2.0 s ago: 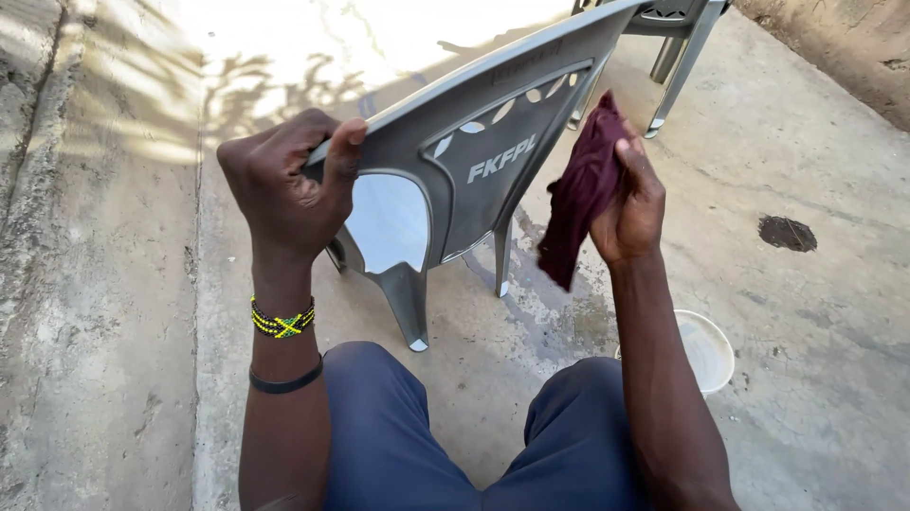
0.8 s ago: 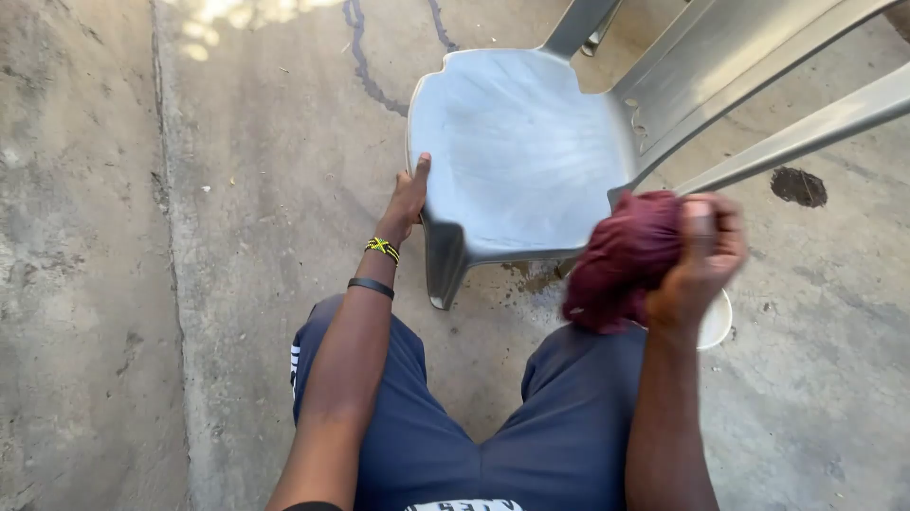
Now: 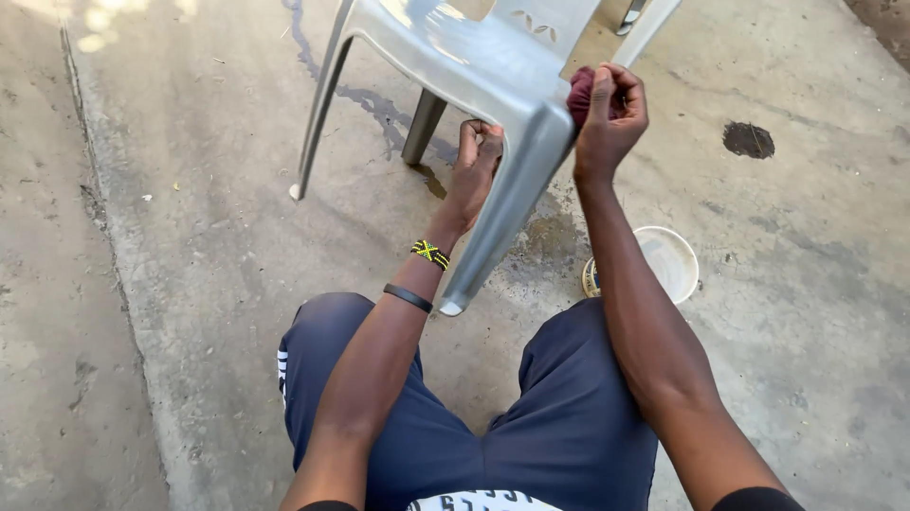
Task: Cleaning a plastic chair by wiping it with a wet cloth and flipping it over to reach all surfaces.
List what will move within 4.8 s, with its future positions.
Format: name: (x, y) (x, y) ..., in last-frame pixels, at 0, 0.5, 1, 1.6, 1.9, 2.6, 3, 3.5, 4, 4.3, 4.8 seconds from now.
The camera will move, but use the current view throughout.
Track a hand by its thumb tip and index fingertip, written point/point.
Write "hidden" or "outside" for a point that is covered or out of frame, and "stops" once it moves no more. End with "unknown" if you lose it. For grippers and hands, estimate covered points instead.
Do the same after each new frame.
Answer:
grey plastic chair: (491, 64) (509, 34) (540, 61) (536, 99) (536, 102) (534, 89) (533, 87) (539, 92) (542, 115) (548, 121) (545, 165)
maroon cloth: (586, 94) (559, 94) (561, 141) (538, 168) (542, 211) (540, 181) (538, 204) (523, 181) (469, 239) (488, 255) (469, 265)
left hand: (502, 136)/(495, 135) (495, 189)/(486, 213) (537, 155)/(516, 184) (508, 172)/(491, 196) (512, 161)/(511, 188) (508, 163)/(497, 204) (502, 161)/(489, 205) (510, 160)/(506, 201) (506, 170)/(503, 202) (509, 171)/(509, 193) (514, 177)/(485, 194)
right hand: (605, 72)/(602, 69) (608, 53)/(610, 44) (569, 110)/(602, 77) (542, 167)/(558, 139) (556, 188)/(546, 172) (546, 199)/(528, 186) (544, 179)/(538, 164) (515, 192)/(529, 161) (462, 241)/(472, 236) (484, 254)/(479, 243) (470, 276)/(466, 261)

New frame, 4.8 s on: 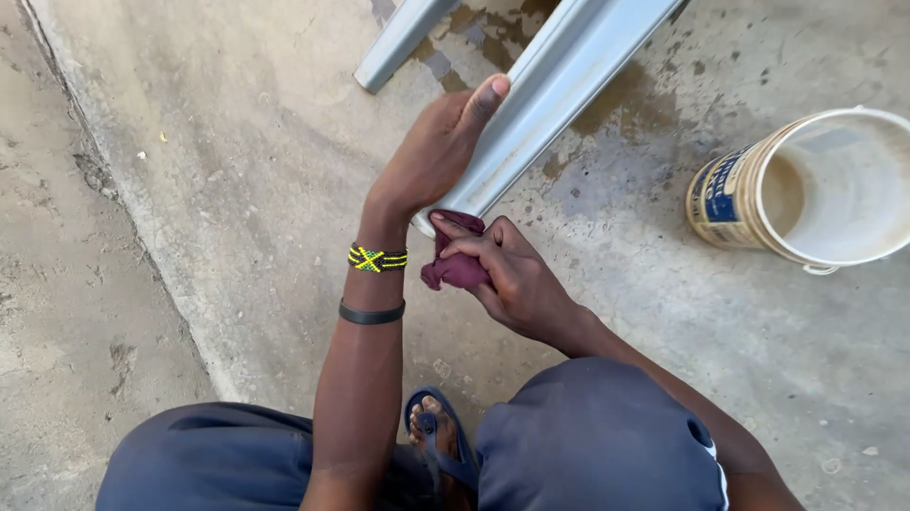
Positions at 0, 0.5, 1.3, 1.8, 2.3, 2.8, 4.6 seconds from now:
grey plastic chair: (576, 43) outside outside outside outside outside outside
maroon cloth: (455, 253) (429, 237) (455, 244) (442, 241) (529, 132) (621, 23) (669, 185)
left hand: (504, 88)/(460, 129) (486, 86)/(485, 146) (496, 87)/(506, 148) (484, 88)/(503, 134) (482, 81)/(440, 124) (492, 89)/(448, 133) unknown
right hand: (460, 269)/(448, 249) (435, 244)/(442, 240) (432, 224)/(447, 217) (434, 226)/(455, 197) (510, 125)/(531, 116) outside (673, 113)/(790, 14)

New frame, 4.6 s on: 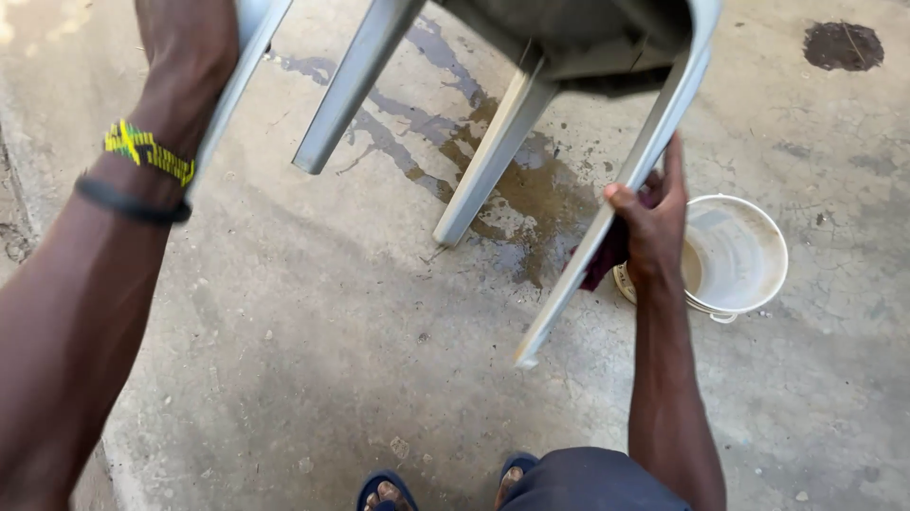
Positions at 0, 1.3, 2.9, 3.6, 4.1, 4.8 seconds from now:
grey plastic chair: (540, 43) (378, 56) (444, 133) (333, 129) (350, 119) (376, 102)
maroon cloth: (609, 247) (804, 33) (428, 94) (417, 144) (513, 155) (664, 164)
right hand: (605, 189)/(673, 128) (857, 12)/outside (473, 104)/(468, 94) (442, 150)/(398, 136) (509, 168)/(525, 136) (655, 166)/(685, 144)

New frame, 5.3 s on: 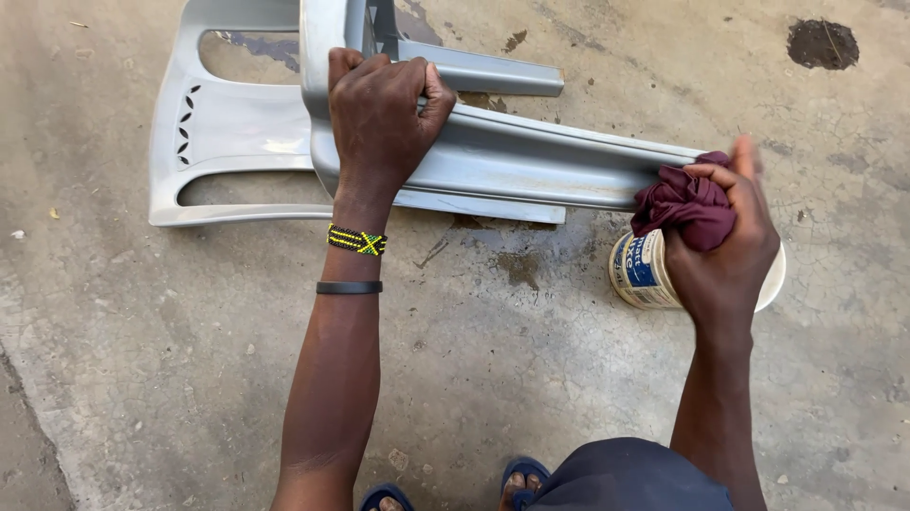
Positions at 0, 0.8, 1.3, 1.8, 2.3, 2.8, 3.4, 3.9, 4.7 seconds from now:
grey plastic chair: (370, 121) (327, 97) (298, 154) (299, 149) (308, 154) (300, 149) (290, 144) (289, 137) (285, 107)
maroon cloth: (685, 203) (660, 33) (550, 132) (607, 72) (643, 64) (655, 30) outside outside outside
left hand: (431, 71)/(417, 107) (510, 66)/(461, 91) (509, 118)/(467, 134) (512, 150)/(464, 135) (506, 158)/(468, 143) (506, 149)/(468, 134) (505, 144)/(467, 130) (501, 145)/(466, 130) (500, 126)/(463, 122)
right hand: (674, 212)/(690, 171) (648, 48)/outside (515, 142)/(563, 92) (591, 84)/(622, 41) (623, 77)/(641, 58) (657, 25)/(665, 4) outside (633, 13)/outside outside

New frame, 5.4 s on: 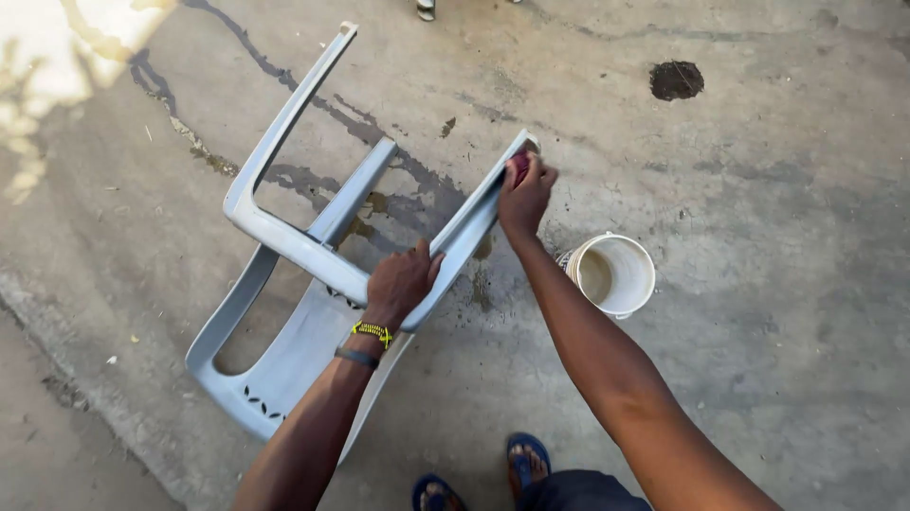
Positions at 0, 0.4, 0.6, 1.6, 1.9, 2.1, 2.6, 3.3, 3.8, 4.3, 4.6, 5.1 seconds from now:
grey plastic chair: (327, 270) (324, 260) (325, 256) (338, 242) (334, 261) (336, 260) (333, 252) (340, 257) (332, 248) stops
maroon cloth: (520, 165) (491, 216) (487, 223) (514, 198) (504, 212) (502, 201) (533, 175) (540, 168) (535, 138) (519, 140) (502, 158) (560, 146)
left hand: (445, 255)/(424, 267) (449, 256)/(425, 265) (451, 258)/(426, 265) (456, 265)/(434, 269) (441, 284)/(434, 270) (431, 287)/(432, 274) (432, 276)/(437, 274) (433, 280)/(437, 275) (441, 259)/(433, 273) (433, 274)/(436, 269) (431, 278)/(436, 267) (429, 283)/(433, 266)
right hand: (510, 159)/(529, 153) (482, 223)/(492, 200) (484, 226)/(491, 206) (509, 213)/(514, 194) (501, 232)/(502, 200) (502, 228)/(499, 187) (527, 189)/(545, 169) (540, 169)/(546, 141) (537, 150)/(539, 121) (540, 154)/(536, 132) (508, 182)/(506, 165) (546, 143)/(568, 145)

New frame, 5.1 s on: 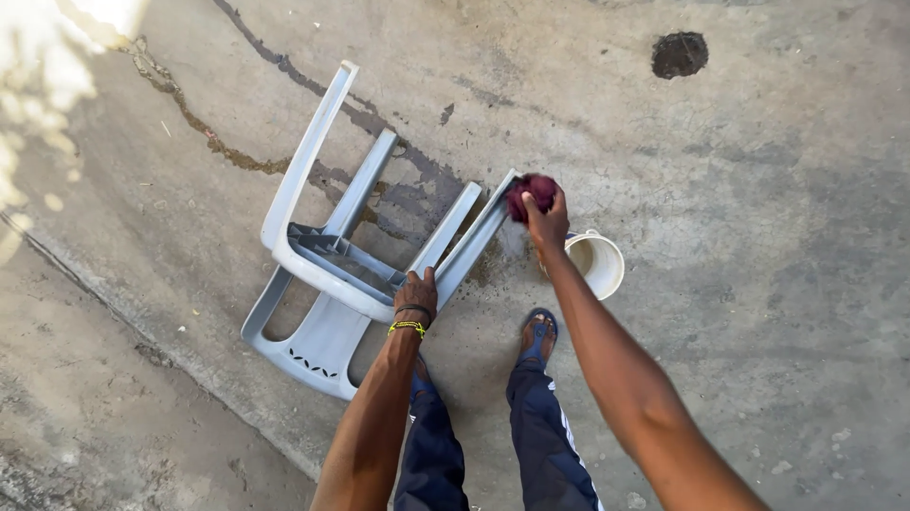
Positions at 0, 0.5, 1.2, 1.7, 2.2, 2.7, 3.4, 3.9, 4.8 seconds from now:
grey plastic chair: (344, 270) (347, 269) (348, 271) (342, 270) (341, 267) (349, 272) (345, 272) (348, 274) (308, 283)
maroon cloth: (530, 194) (512, 180) (520, 178) (552, 196) (503, 207) (522, 190) (527, 196) (509, 187) (407, 252)
left hand: (425, 294)/(429, 278) (428, 298)/(431, 275) (432, 297)/(433, 280) (427, 298)/(430, 283) (422, 301)/(426, 276) (431, 300)/(432, 285) (427, 302)/(430, 282) (434, 304)/(438, 285) (325, 304)/(320, 271)
right hand: (518, 196)/(538, 189) (511, 191)/(523, 177) (520, 188)/(529, 171) (540, 194)/(549, 188) (495, 200)/(498, 202) (518, 204)/(518, 171) (513, 188)/(528, 197) (491, 192)/(509, 193) (375, 242)/(410, 244)

